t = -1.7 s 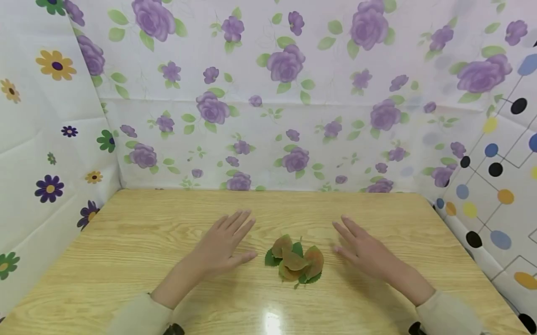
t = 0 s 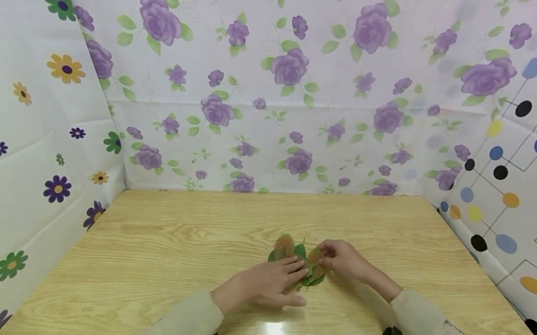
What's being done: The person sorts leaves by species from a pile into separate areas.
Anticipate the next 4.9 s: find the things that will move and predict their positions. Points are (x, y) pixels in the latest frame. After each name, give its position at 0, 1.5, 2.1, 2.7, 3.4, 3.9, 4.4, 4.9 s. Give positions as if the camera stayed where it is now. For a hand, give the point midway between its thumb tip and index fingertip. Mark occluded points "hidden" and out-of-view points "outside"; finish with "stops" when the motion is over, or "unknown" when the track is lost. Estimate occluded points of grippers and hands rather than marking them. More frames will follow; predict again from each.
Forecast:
orange-brown leaf: (316, 262) (318, 252) (327, 241) (346, 230) (386, 229) stops
right hand: (313, 255) (316, 241) (324, 228) (344, 218) (382, 219) (384, 223) stops

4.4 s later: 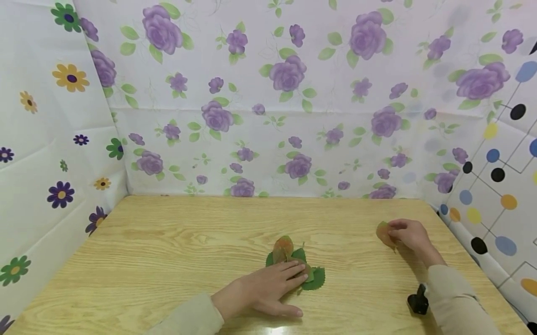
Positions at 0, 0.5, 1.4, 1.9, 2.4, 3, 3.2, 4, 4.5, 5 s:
orange-brown leaf: (309, 272) (309, 272) (309, 272) (303, 270) (302, 268) (303, 268) (302, 268) (308, 238) (324, 229) (345, 224)

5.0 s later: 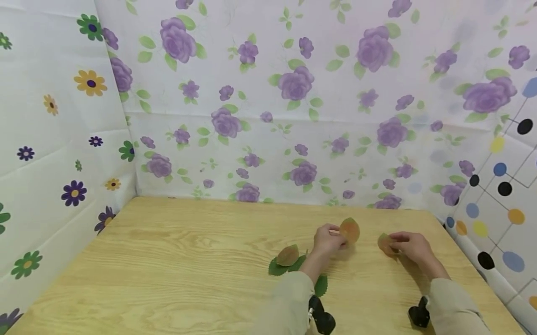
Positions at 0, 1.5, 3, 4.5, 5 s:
orange-brown leaf: (349, 232) (368, 243) stops
left hand: (338, 232) (355, 244) (358, 243) (289, 264) (288, 264)
right hand: (384, 237) (382, 238) (383, 236) (376, 225) (327, 241)

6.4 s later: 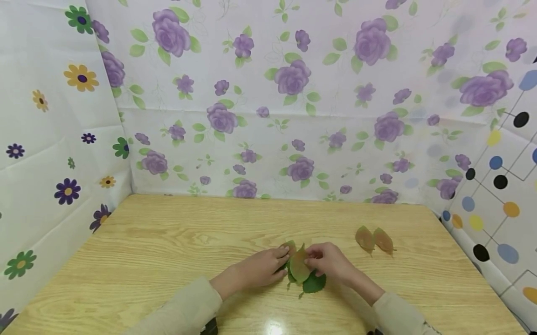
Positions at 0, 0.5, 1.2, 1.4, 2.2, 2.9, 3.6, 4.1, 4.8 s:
orange-brown leaf: (300, 266) (304, 255) (324, 231) (331, 230) (346, 234) stops
left hand: (285, 260) (285, 260) (286, 260) (286, 260) (286, 259) (284, 256) (284, 257) (284, 247) (282, 244)
right hand: (300, 255) (304, 247) (323, 225) (329, 222) (344, 227) stops

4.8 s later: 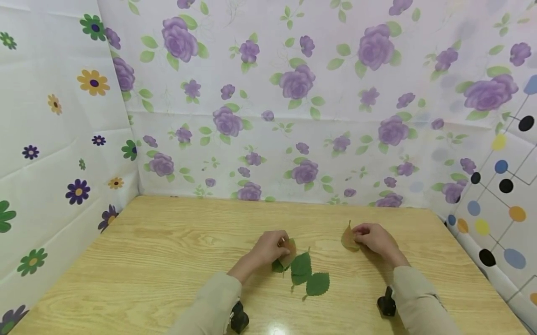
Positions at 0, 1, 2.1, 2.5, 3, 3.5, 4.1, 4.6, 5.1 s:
orange-brown leaf: (287, 252) (305, 238) (333, 236) stops
left hand: (286, 245) (297, 233) (323, 230) (326, 229) (326, 226) (322, 226) (317, 229) (305, 240) (287, 250)
right hand: (348, 232) (348, 232) (347, 233) (347, 232) (347, 232) (348, 233) (348, 230) (334, 231) (307, 261)

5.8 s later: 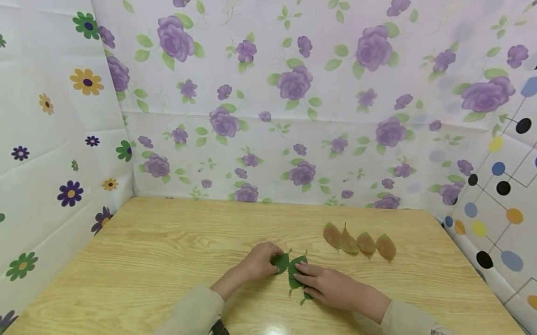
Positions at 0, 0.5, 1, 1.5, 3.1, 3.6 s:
green leaf: (280, 263) (281, 264) (280, 259) (260, 254) (203, 248) (204, 249)
left hand: (278, 260) (277, 260) (275, 256) (255, 249) (199, 245) (199, 245)

